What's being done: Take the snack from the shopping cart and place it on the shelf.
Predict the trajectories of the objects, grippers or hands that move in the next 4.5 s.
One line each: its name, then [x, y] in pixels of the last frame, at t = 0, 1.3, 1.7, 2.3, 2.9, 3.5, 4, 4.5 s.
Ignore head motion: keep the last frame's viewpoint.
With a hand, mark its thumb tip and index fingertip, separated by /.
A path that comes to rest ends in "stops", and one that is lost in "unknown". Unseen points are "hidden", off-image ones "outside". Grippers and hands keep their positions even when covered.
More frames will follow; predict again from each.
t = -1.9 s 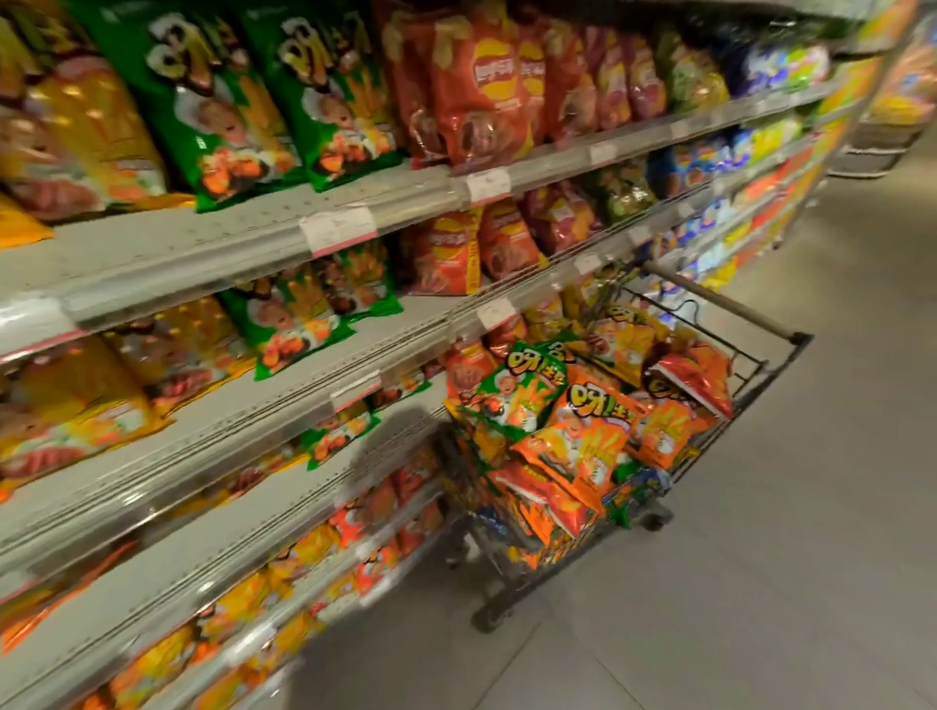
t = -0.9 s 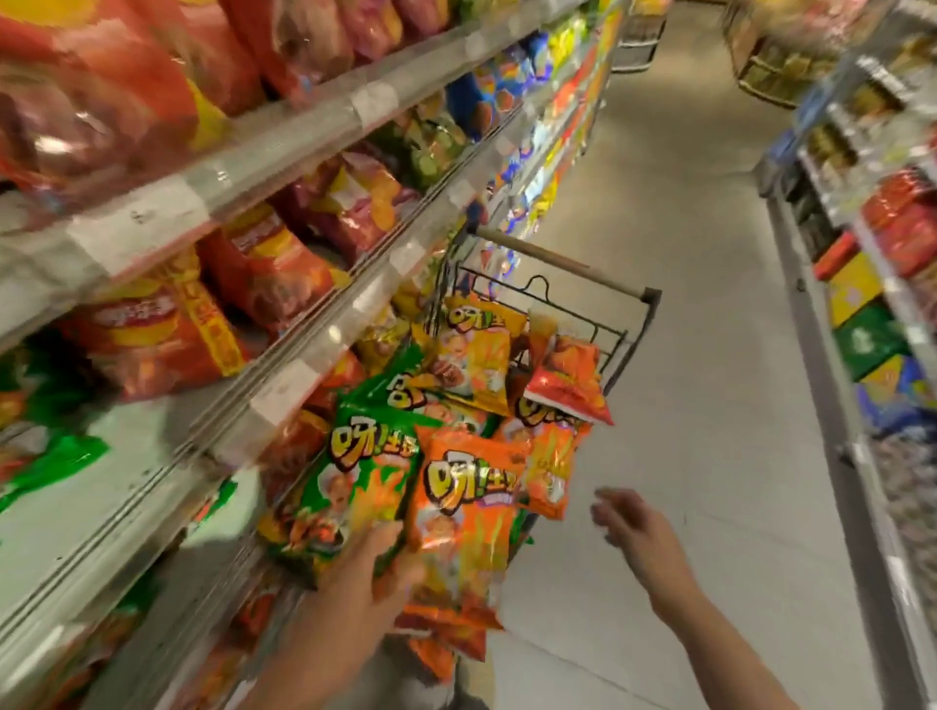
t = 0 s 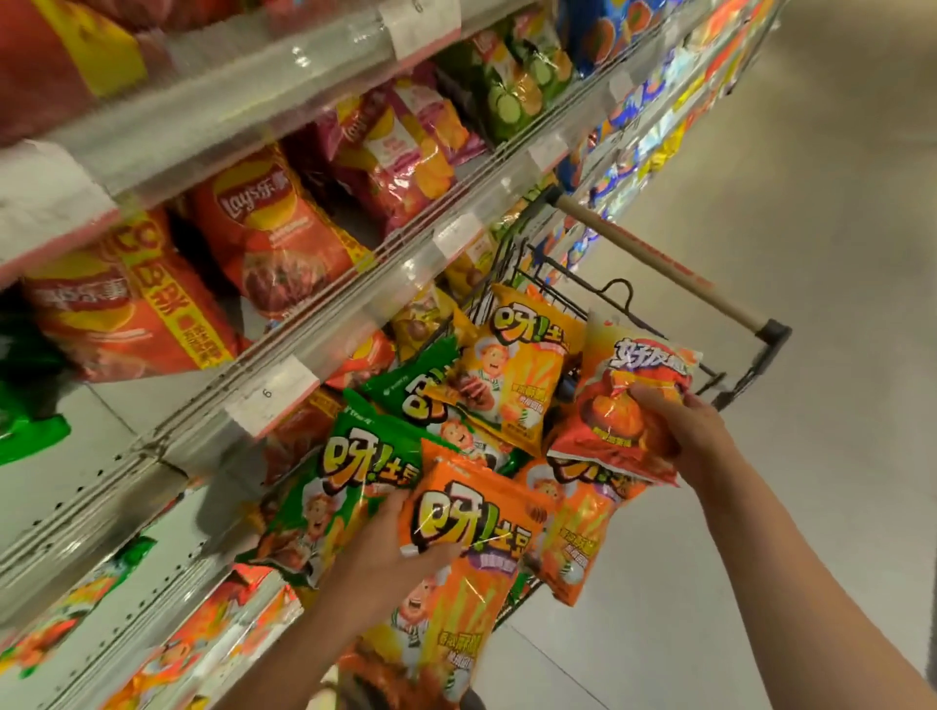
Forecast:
orange potato stick snack bag: [451, 571] outside outside hidden hidden hidden hidden hidden
red and cream chip bag: [625, 403] outside outside outside hidden hidden outside outside
left hand: [462, 541]/[427, 494] outside outside unknown
right hand: [629, 388]/[637, 384] outside outside unknown

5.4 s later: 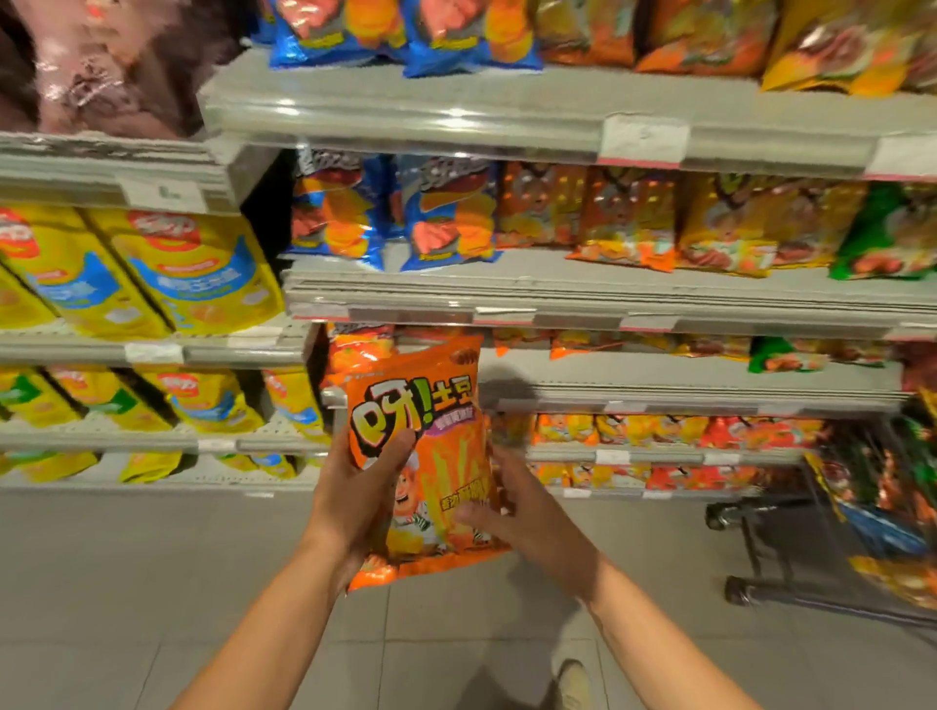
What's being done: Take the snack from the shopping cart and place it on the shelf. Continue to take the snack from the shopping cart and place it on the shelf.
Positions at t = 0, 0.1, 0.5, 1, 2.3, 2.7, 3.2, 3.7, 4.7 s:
orange potato stick snack bag: [420, 461] [457, 466] [570, 448] [531, 355] hidden hidden hidden hidden hidden
left hand: [412, 435]/[397, 414] [461, 434]/[452, 422] [552, 422]/[542, 419] [509, 337]/[523, 334] outside outside outside outside outside
right hand: [453, 504]/[468, 443] [499, 502]/[509, 449] [596, 459]/[590, 436] [545, 357]/[550, 346] outside outside outside outside outside

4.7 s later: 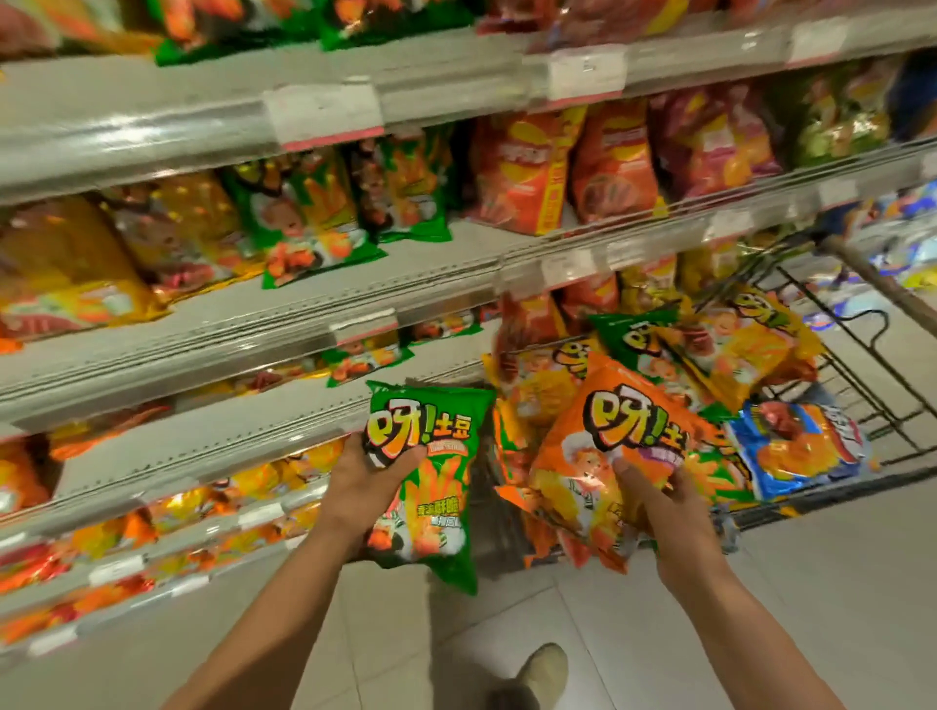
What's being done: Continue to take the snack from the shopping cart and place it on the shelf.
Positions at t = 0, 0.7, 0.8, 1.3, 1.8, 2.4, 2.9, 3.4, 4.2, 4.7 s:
green potato stick snack bag: [425, 476] [439, 356] [445, 347] [463, 338] [463, 337] [450, 341] stops
orange potato stick snack bag: [608, 454] [555, 399] [551, 393] [543, 393] [540, 408] [511, 416] [280, 529] [136, 462] [108, 458] [110, 452]
left hand: [421, 447]/[397, 434] [409, 334]/[398, 339] [411, 340]/[412, 337] [446, 328]/[444, 343] [465, 334]/[454, 339] [439, 383]/[401, 360] [157, 545]/[118, 524] [64, 533]/[37, 487] [95, 539]/[52, 479] [73, 551]/[70, 487]
right hand: [613, 460]/[628, 454] [561, 382]/[578, 392] [559, 374]/[569, 375] [552, 385]/[559, 383] [549, 401]/[555, 395] [513, 414]/[528, 399] [263, 538]/[284, 490] [112, 459]/[135, 441] [72, 437]/[112, 434] [77, 514]/[132, 459]

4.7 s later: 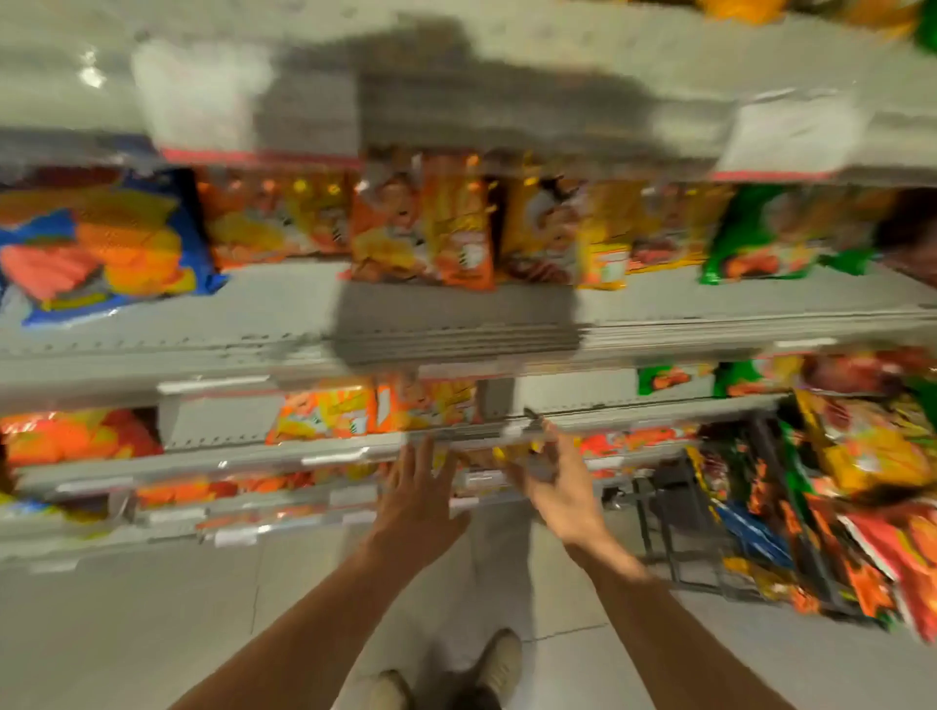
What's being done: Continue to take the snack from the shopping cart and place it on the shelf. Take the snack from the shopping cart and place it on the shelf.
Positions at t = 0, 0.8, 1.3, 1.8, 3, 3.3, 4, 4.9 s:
green potato stick snack bag: outside outside outside outside outside [867, 529] [648, 522] [552, 466]
yellow potato stick snack bag: outside outside outside outside outside outside [729, 470] [596, 378]
left hand: [476, 505]/[454, 438] outside/[923, 434] outside/[936, 412] outside/[905, 427] outside/[925, 446] [878, 550]/[826, 487] [663, 541]/[616, 501] [572, 490]/[525, 456]
right hand: [500, 473]/[529, 427] outside outside outside outside outside [769, 488]/[742, 451] [605, 375]/[603, 358]

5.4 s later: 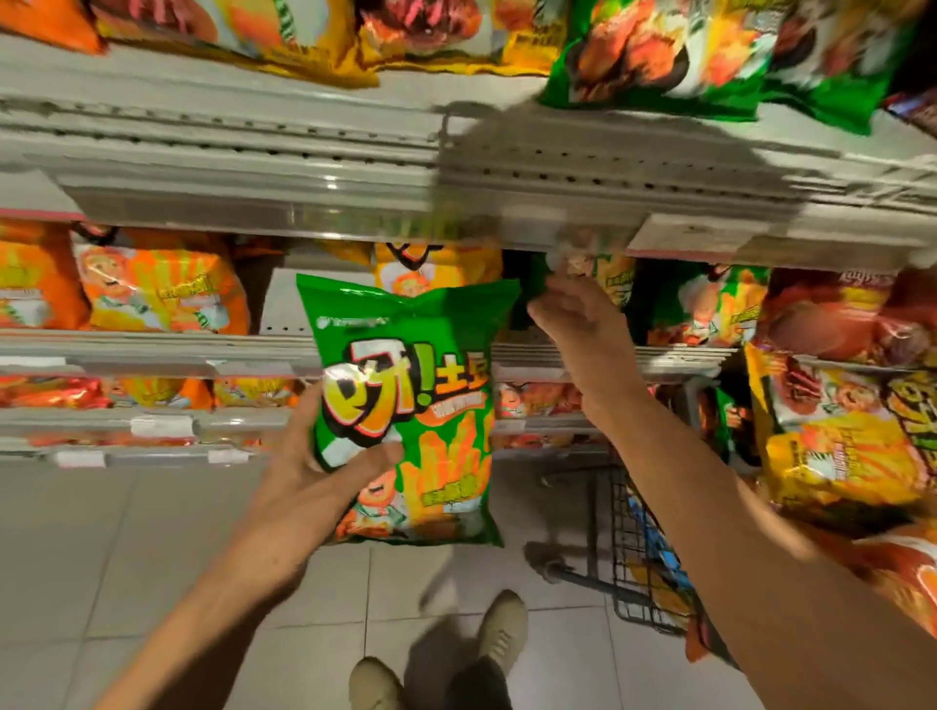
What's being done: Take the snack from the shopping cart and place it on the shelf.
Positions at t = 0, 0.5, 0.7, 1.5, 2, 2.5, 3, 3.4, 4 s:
green potato stick snack bag: [410, 410] [615, 344] [620, 313] [606, 287] [601, 289] [584, 299] stops
yellow potato stick snack bag: [837, 432] [837, 432] [837, 432] [837, 432] [837, 432] [837, 432] [837, 432] [836, 436] [801, 446]
red and cream chip bag: [893, 586] [893, 586] [893, 586] [893, 586] [893, 586] [893, 586] [893, 586] [867, 607] [840, 622]
left hand: [397, 456]/[369, 382] [620, 339]/[593, 285] [628, 289]/[607, 265] [558, 353]/[529, 285] [583, 358]/[560, 277] [638, 408]/[605, 316] outside/[917, 426] [905, 438]/[865, 374] [865, 454]/[833, 382]
right hand: [528, 309]/[539, 286] [688, 297]/[664, 290] [666, 254]/[677, 235] [605, 336]/[627, 296] [607, 313]/[675, 244] [683, 386]/[741, 295] outside outside outside/[930, 634]

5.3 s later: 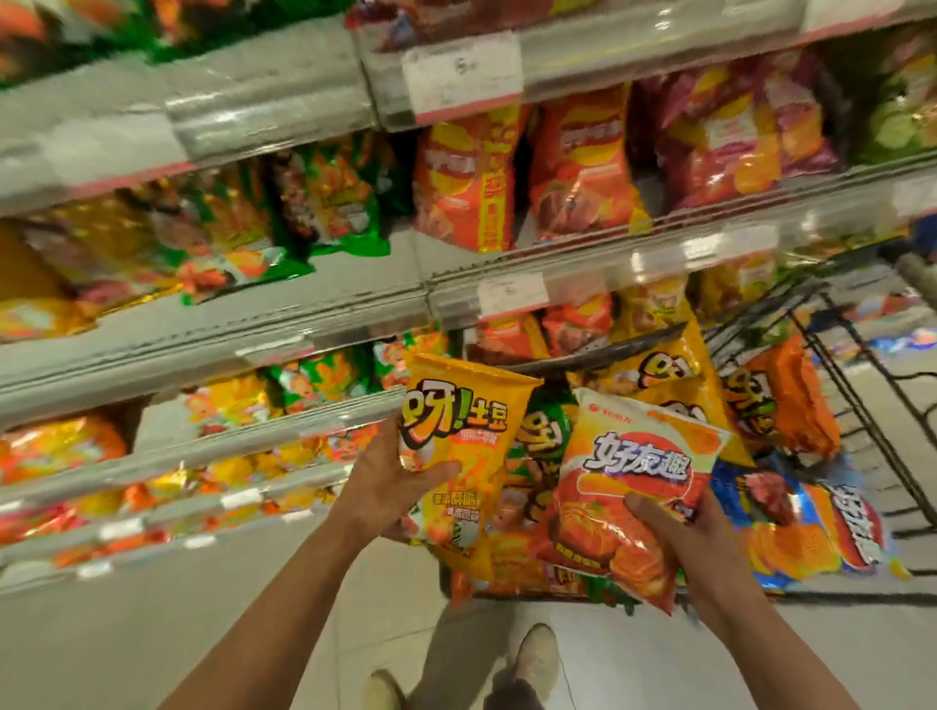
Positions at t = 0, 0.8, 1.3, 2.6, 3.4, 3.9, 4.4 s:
yellow potato stick snack bag: [457, 457] [83, 635] [92, 492] [92, 433] hidden hidden hidden
red and cream chip bag: [630, 495] [250, 639] [211, 499] [128, 471] outside outside outside
left hand: [452, 463]/[423, 411] [66, 651]/[34, 611] [85, 501]/[60, 481] [72, 461]/[49, 439] outside unknown
right hand: [623, 497]/[649, 463] [233, 646]/[284, 563] [214, 510]/[224, 460] [110, 478]/[166, 439] outside unknown

